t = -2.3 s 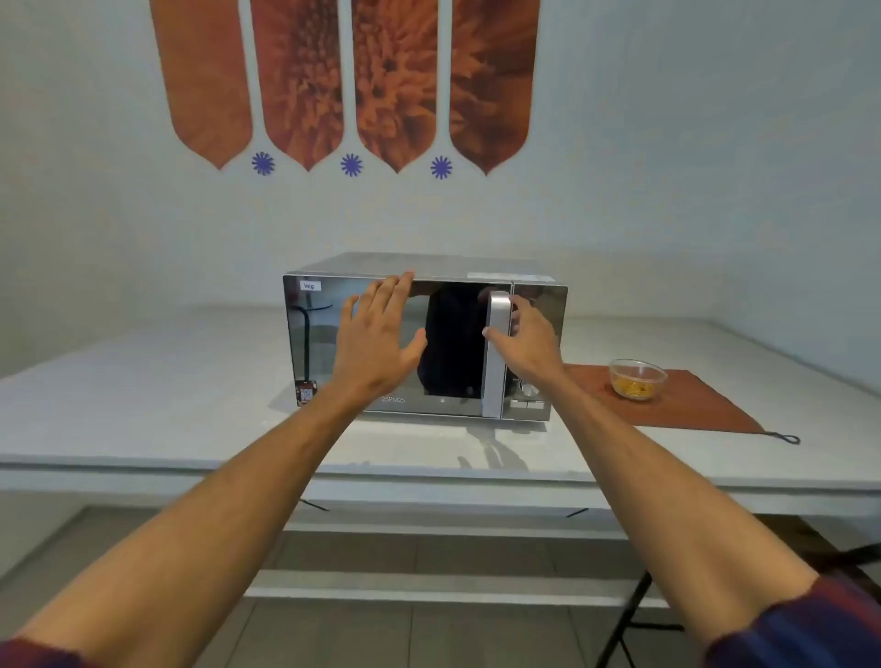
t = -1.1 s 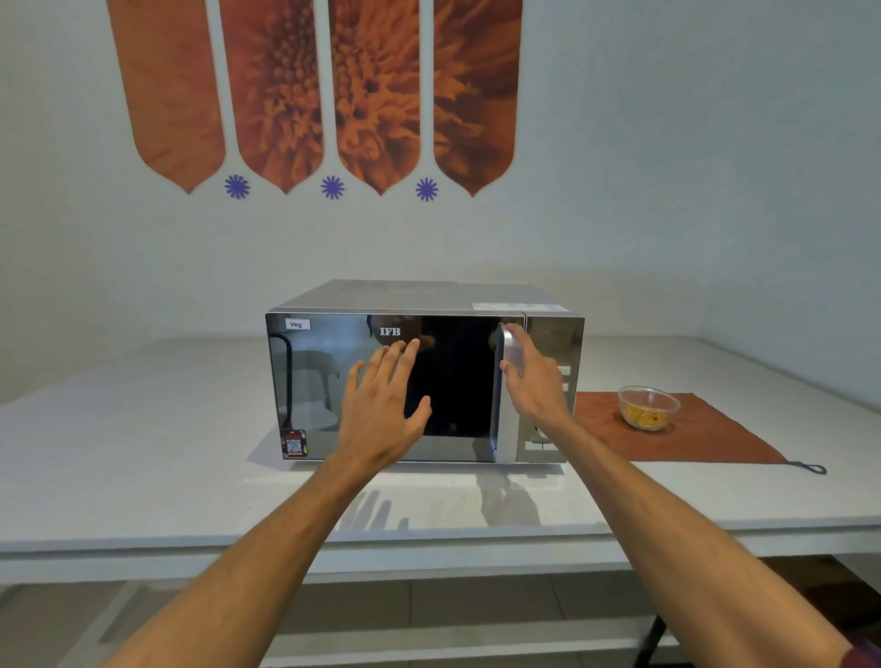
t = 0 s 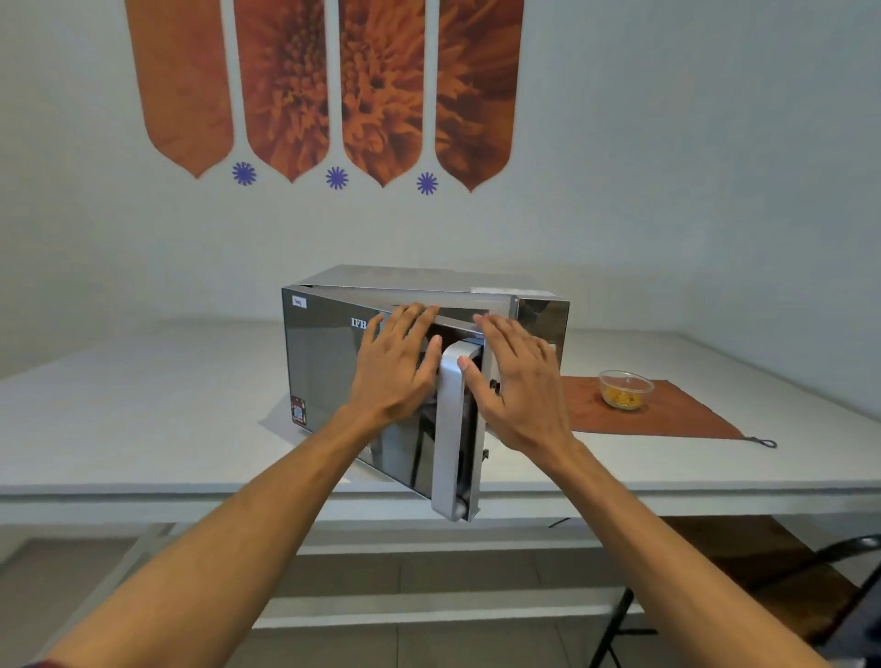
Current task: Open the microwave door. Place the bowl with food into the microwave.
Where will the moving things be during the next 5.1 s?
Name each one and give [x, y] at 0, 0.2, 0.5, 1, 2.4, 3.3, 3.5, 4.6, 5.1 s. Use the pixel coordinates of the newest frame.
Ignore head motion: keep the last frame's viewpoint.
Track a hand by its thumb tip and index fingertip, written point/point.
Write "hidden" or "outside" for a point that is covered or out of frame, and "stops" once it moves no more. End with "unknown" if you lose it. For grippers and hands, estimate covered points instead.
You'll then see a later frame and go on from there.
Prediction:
microwave door with silver handle: [374, 393] [370, 402] [346, 413] [303, 435] [227, 425] stops
left hand: [435, 338]/[431, 304] [414, 322]/[419, 314] [393, 322]/[388, 322] [321, 339]/[295, 370] [564, 426]/[540, 400] [650, 408]/[628, 398] [647, 397]/[630, 387] [617, 382]/[616, 387] [618, 388]/[622, 385]
right hand: [464, 357]/[478, 312] [447, 363]/[457, 328] [416, 378]/[417, 341] [410, 390]/[413, 353] [597, 423]/[611, 393] [662, 403]/[663, 386] [650, 393]/[658, 380] [622, 393]/[637, 374] [636, 406]/[648, 376]

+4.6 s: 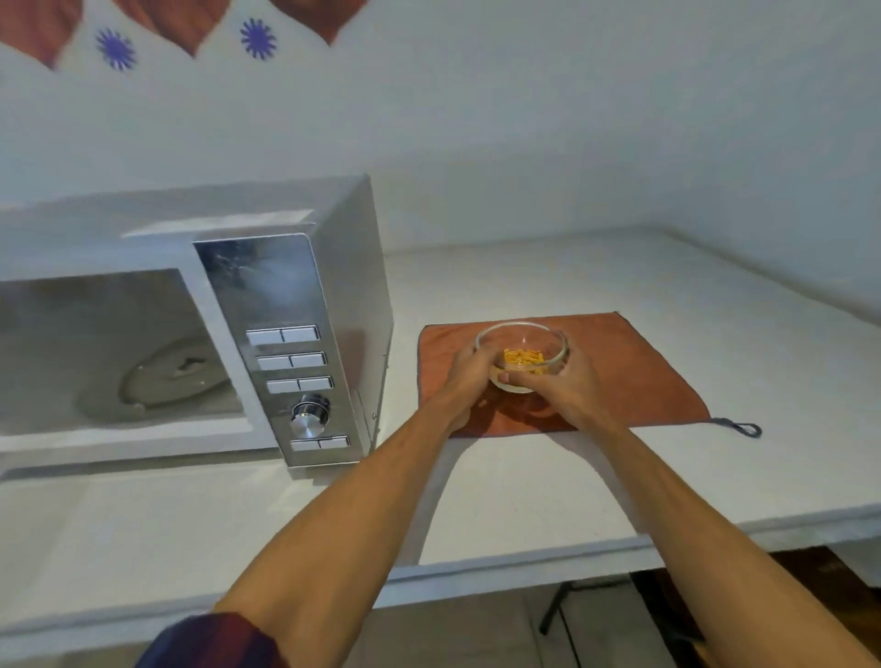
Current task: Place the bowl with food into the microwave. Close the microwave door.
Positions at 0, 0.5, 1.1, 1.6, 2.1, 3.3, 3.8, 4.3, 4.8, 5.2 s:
glass bowl with yellow food: [522, 355] [493, 404] [241, 543] [89, 480] [118, 392] [164, 356] stops
left hand: [502, 351]/[509, 354] [464, 388]/[476, 377] [206, 501]/[216, 508] [34, 466]/[76, 458] [71, 382]/[108, 372] [120, 338]/[147, 349] [120, 328]/[120, 328] [47, 396]/[18, 362] outside unknown
right hand: [496, 378]/[538, 332] [464, 444]/[519, 359] [163, 642]/[301, 467] [33, 554]/[157, 426] [94, 426]/[165, 359] [146, 359]/[182, 331] [147, 350]/[186, 312] [93, 397]/[142, 328] outside/[19, 384] outside

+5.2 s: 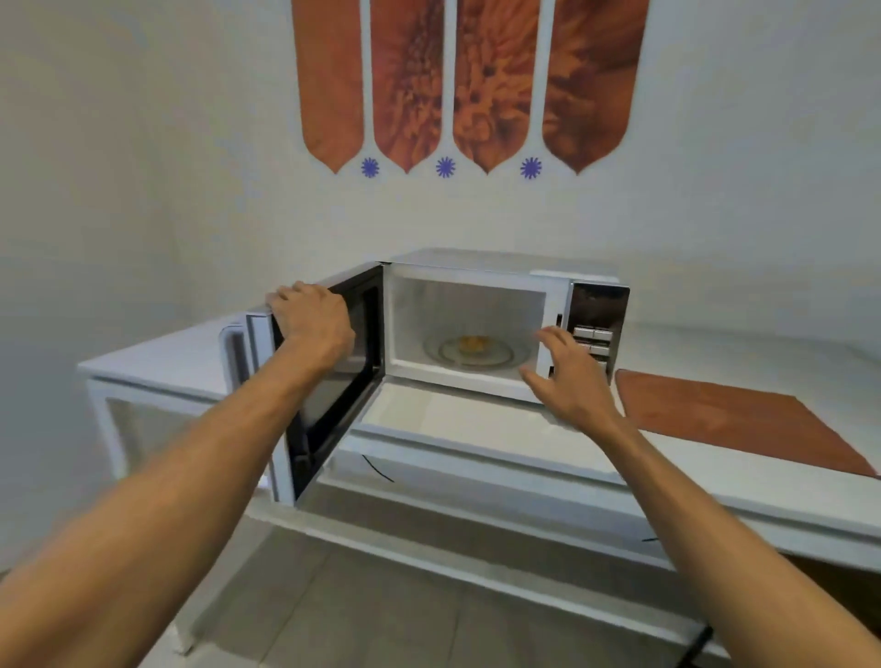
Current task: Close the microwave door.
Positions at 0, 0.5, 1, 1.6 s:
microwave door with silver handle: [328, 381] [414, 381] [434, 361] [452, 346]
left hand: [332, 322]/[308, 293] [423, 288]/[414, 281] [442, 309]/[473, 280] [488, 326]/[510, 273]
right hand: [520, 365]/[530, 334] [490, 357]/[496, 328] [445, 341]/[502, 289] [527, 323]/[542, 284]

